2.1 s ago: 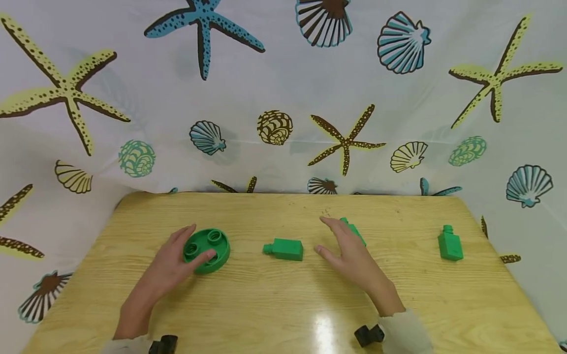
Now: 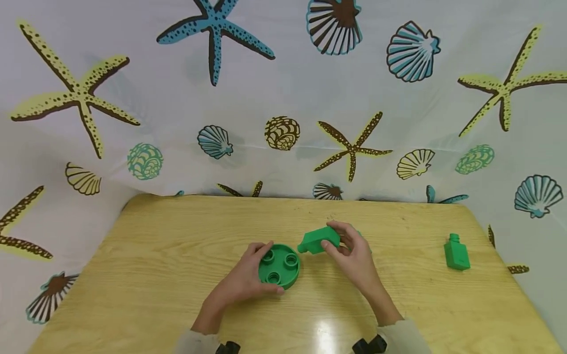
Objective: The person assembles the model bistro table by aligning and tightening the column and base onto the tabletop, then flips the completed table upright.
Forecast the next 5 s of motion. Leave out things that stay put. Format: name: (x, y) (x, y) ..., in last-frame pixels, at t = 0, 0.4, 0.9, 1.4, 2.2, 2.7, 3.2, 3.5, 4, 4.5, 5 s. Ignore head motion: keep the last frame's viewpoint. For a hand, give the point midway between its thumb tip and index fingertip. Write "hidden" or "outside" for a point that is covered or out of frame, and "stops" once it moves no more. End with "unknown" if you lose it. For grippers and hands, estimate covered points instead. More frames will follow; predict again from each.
green block leg with threaded tip: (320, 240) (318, 244) (310, 252) (307, 257) (301, 265) (300, 268) (296, 267) (294, 270) (295, 269) (298, 264) (301, 264)
right hand: (306, 227) (302, 231) (294, 239) (290, 244) (288, 253) (290, 254) (284, 256) (279, 259) (279, 256) (278, 252) (285, 250)

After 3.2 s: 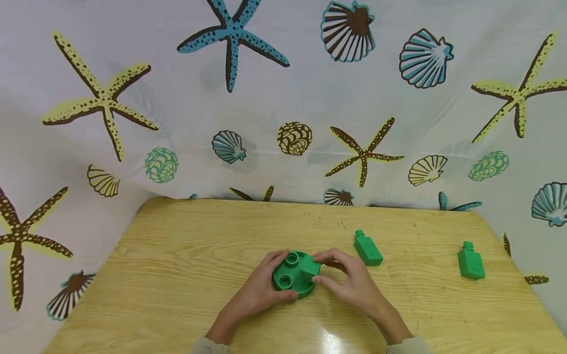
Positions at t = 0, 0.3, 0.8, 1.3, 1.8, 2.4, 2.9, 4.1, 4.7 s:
left hand: (280, 260) (280, 262) (280, 263) (282, 262) (282, 263) (282, 263) (282, 263) (282, 261) (301, 258)
right hand: (295, 259) (291, 263) (290, 259) (290, 255) (297, 253) (305, 256) (300, 262) (303, 258) (345, 239)

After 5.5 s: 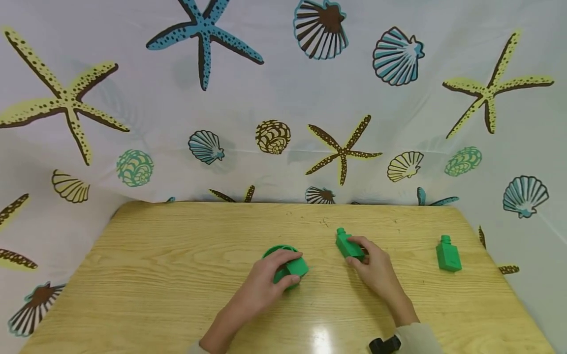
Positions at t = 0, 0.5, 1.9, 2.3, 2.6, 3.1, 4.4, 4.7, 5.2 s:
green block leg with threaded tip: (293, 270) (278, 271) (271, 260) stops
green block leg with threaded tip: (350, 247) (345, 246) (315, 254) (311, 258) (309, 258) (306, 260) (298, 263) (298, 261) (300, 259)
left hand: (285, 257) (277, 260) (262, 248) stops
right hand: (326, 241) (328, 234) (301, 242) (295, 246) (293, 247) (289, 250) (281, 252) (284, 250) (285, 247)

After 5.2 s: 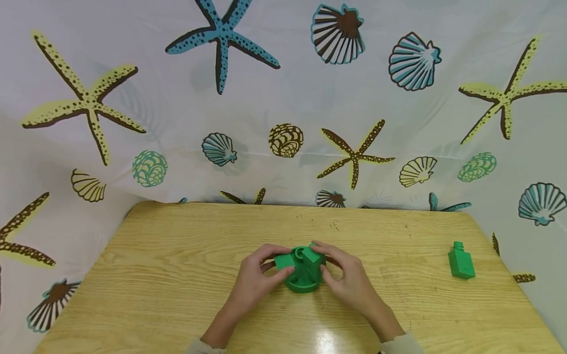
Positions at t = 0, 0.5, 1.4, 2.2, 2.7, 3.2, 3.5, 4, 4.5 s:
green block leg with threaded tip: (312, 262) (315, 261) (322, 263) (321, 267) stops
left hand: (278, 251) (278, 251) (278, 252) (277, 252) (276, 252) (279, 253) (297, 259) (315, 256) (311, 254)
right hand: (296, 250) (300, 250) (304, 254) (299, 259) (299, 259) (316, 248) (344, 235) (403, 229) (426, 243)

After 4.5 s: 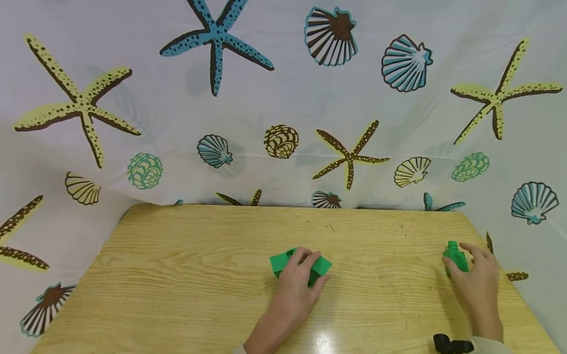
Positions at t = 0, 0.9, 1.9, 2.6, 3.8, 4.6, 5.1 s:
green block leg with threaded tip: (282, 265) (300, 272) (284, 263) stops
green block leg with threaded tip: (319, 268) (289, 243) (296, 239) stops
green block leg with threaded tip: (455, 259) (446, 257) (415, 241) (391, 238) (351, 249) (323, 253) (318, 256)
left hand: (307, 255) (294, 262) (276, 253) (273, 251) stops
right hand: (421, 243) (419, 245) (390, 231) (370, 231) (334, 234) (311, 242) (304, 246)

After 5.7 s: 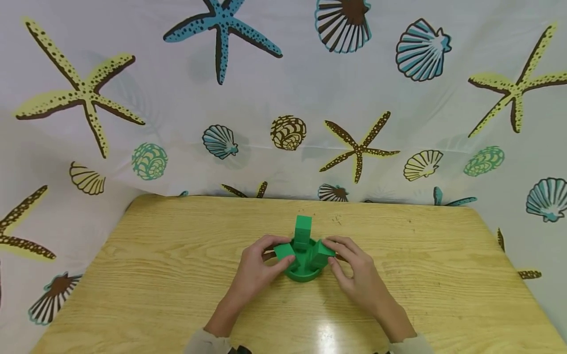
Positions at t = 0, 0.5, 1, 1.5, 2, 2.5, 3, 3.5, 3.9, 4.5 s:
right hand: (306, 243) (306, 246) (296, 252) (294, 249) (291, 243) (300, 239) (305, 240) (299, 250) stops

